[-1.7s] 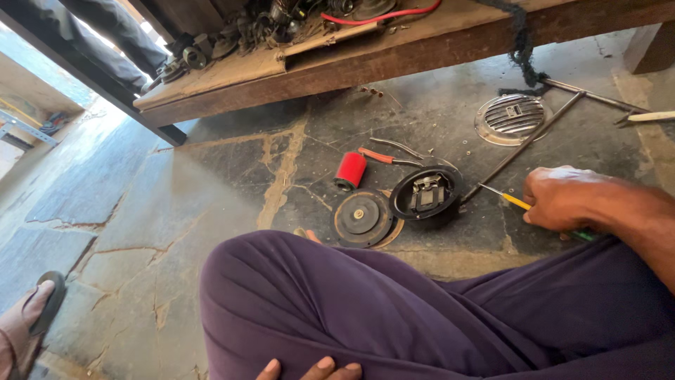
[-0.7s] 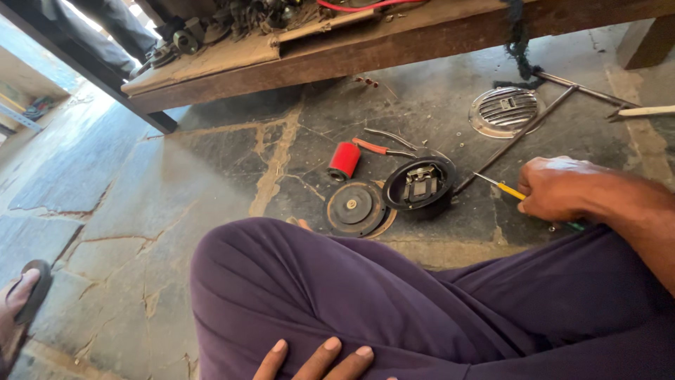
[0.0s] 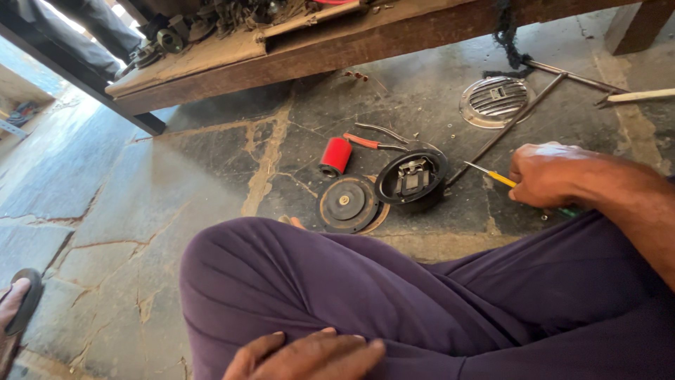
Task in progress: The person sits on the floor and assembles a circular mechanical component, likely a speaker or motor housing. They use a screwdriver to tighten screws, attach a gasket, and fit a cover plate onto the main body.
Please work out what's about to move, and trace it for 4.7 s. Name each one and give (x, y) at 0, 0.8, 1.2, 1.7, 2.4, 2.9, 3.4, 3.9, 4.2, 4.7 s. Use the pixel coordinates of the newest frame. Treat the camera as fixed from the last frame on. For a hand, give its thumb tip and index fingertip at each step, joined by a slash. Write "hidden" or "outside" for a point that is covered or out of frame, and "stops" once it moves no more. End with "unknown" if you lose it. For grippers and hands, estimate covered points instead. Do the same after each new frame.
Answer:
round black horn housing: (411, 178) (414, 181) (426, 189) (435, 190) (439, 192) (444, 189) (439, 191) (436, 173) (454, 153) (433, 155)
green and yellow screwdriver: (509, 183) (515, 189) (513, 167) (477, 173) (466, 170) (469, 162) (541, 118) (471, 167) (505, 122) (518, 119)
left hand: (351, 375)/(379, 335) (388, 182)/(379, 169) (400, 181)/(402, 173) (413, 174)/(405, 156) (435, 207)/(428, 163) (437, 205)/(430, 158) (432, 162)/(425, 161) (421, 146)/(423, 161) (428, 105)/(443, 121) (445, 149)/(432, 128)
right hand: (513, 198)/(521, 187) (533, 201)/(536, 187) (517, 181)/(527, 162) (473, 186)/(470, 163) (468, 181)/(475, 168) (474, 171)/(475, 155) (525, 144)/(537, 137) (439, 191)/(453, 174) (474, 128)/(473, 139) (493, 127)/(511, 110)

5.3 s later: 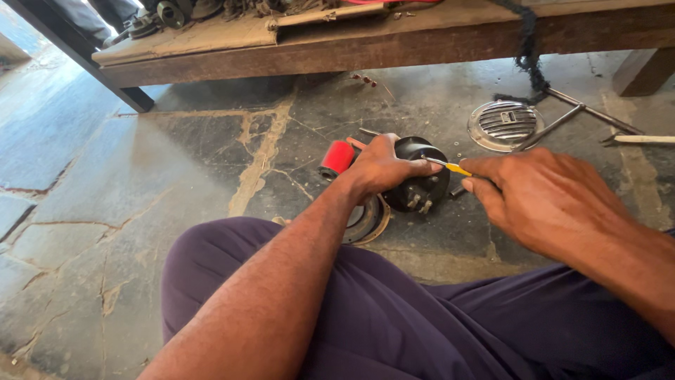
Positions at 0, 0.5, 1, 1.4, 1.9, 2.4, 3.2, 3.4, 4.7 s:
round black horn housing: (417, 176) (417, 176) (420, 176) (426, 174) (426, 172) (425, 174) (428, 174) (430, 175) (482, 134)
green and yellow screwdriver: (462, 171) (455, 172) (458, 175) (470, 182) (481, 188) (467, 182) (474, 189) (465, 188) (536, 235)
left hand: (438, 170)/(421, 158) (435, 169)/(407, 147) (438, 172)/(413, 145) (444, 175)/(408, 134) (443, 175)/(409, 134) (439, 176)/(406, 134) (440, 179)/(414, 142) (443, 179)/(413, 136) (442, 145)/(440, 123)
right hand: (473, 188)/(472, 175) (462, 191)/(462, 174) (471, 198)/(470, 178) (470, 194)/(487, 199) (501, 187)/(476, 203) (480, 196)/(489, 203) (470, 203)/(463, 171) (472, 202)/(466, 180) (509, 151)/(481, 154)

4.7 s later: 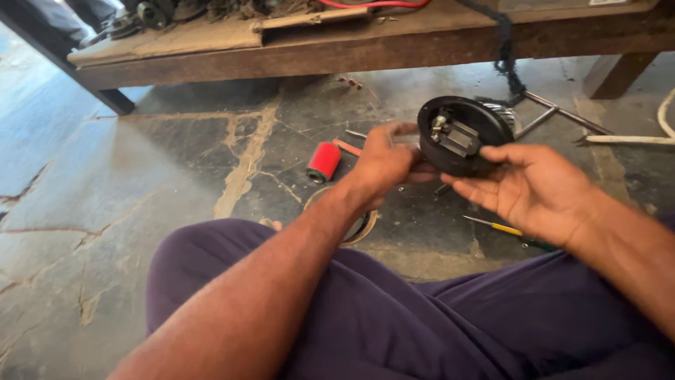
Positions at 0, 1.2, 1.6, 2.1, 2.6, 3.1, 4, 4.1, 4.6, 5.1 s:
round black horn housing: (464, 135) (435, 205) (435, 205) (435, 205) (427, 202) (427, 202) (427, 202) (427, 202) (427, 202) (418, 195)
dark round diaphragm cover plate: (353, 222) (353, 222) (344, 218) (338, 206) (429, 148) (523, 195) (506, 219) stops
tan ring gasket: (341, 215) (341, 215) (341, 215) (341, 215) (341, 215) (344, 214) (362, 207) (384, 180) (415, 181) (421, 189)
left hand: (426, 146)/(424, 125) (368, 161)/(361, 151) (351, 215)/(342, 182) (363, 196)/(349, 179) (423, 118)/(428, 116) (349, 180)/(351, 169) (345, 183)/(345, 187) (355, 155)/(364, 160) (390, 185)/(381, 181) (398, 194)/(392, 193)
right hand: (490, 151)/(464, 154) (460, 196)/(479, 184) (461, 187)/(482, 177) (467, 167)/(499, 153) (448, 144)/(447, 122) (528, 157)/(538, 164) (513, 168)/(545, 156) (512, 167)/(543, 155) (478, 167)/(501, 157) (444, 196)/(445, 170)

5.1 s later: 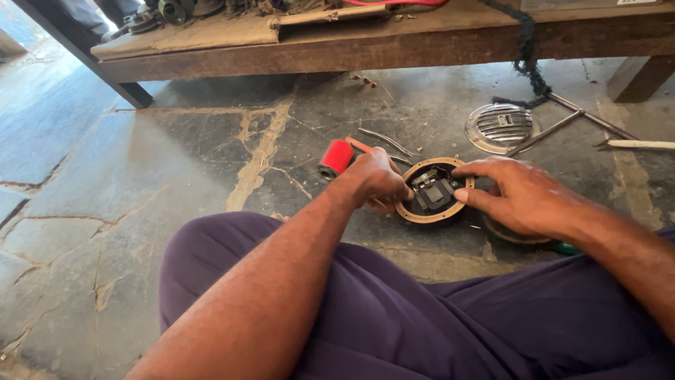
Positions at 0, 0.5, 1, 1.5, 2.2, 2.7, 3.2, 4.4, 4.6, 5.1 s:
dark round diaphragm cover plate: (519, 224) (519, 224) (519, 224) (519, 224) (519, 224) (519, 224) (519, 224) (550, 124) (589, 53) hidden
tan ring gasket: (433, 190) (445, 195) (444, 194) (445, 195) stops
left hand: (410, 194)/(403, 193) (403, 180)/(420, 170) (411, 169)/(414, 171) (412, 169)/(416, 169) stops
right hand: (457, 198)/(458, 171) (479, 192)/(481, 161) (479, 198)/(480, 163) (478, 198)/(479, 169) (479, 194)/(481, 171) (481, 194)/(484, 172) (508, 183)/(518, 162) (556, 120)/(564, 128) (633, 57)/(572, 63) (643, 59)/(567, 48)

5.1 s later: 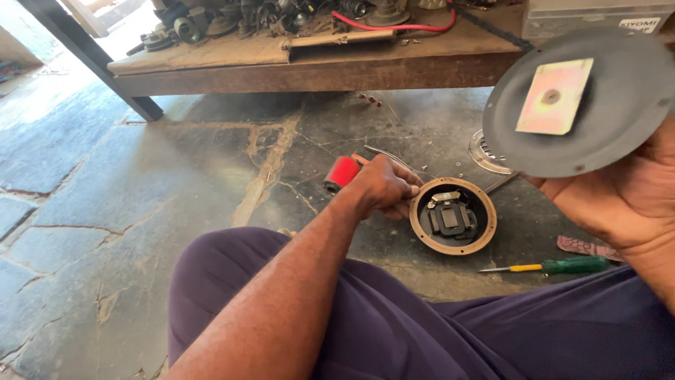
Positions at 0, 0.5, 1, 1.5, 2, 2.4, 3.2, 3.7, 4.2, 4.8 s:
dark round diaphragm cover plate: (578, 102) (460, 206) (452, 215) stops
right hand: (641, 89)/(568, 76) (451, 227)/(447, 184) (447, 241)/(432, 196) (444, 243)/(429, 198) (442, 241)/(429, 197) (443, 230)/(439, 188) (492, 205)/(491, 196) (491, 206)/(492, 193) (491, 206)/(488, 199) (490, 206)/(487, 197)

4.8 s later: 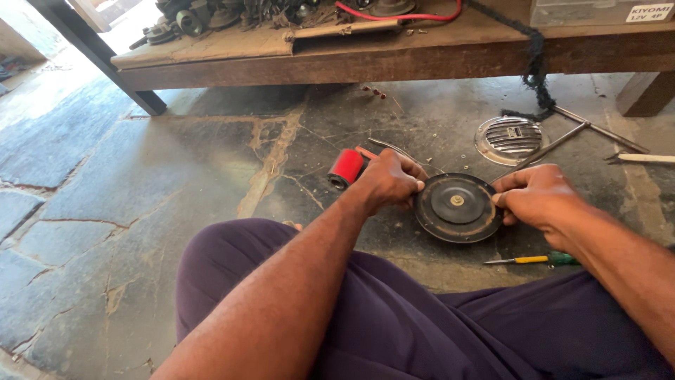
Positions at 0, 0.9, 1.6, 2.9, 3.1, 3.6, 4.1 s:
green and yellow screwdriver: (545, 259) (545, 259) (545, 259) (505, 257) (513, 229) (533, 155) (506, 213)
dark round diaphragm cover plate: (458, 206) (459, 206) (571, 218) stops
tan ring gasket: hidden hidden (460, 208) (350, 195) stops
left hand: (422, 184)/(428, 184) (425, 183)/(430, 186) (432, 196)/(431, 184) (441, 218)/(415, 182) (440, 228)/(417, 191) (453, 235)/(457, 205) (456, 236)/(452, 205)
right hand: (495, 199)/(493, 190) (439, 245)/(445, 182) (556, 208)/(600, 191) (522, 265)/(523, 247) (525, 226)/(529, 215) (533, 167)/(546, 166) (513, 231)/(509, 212)

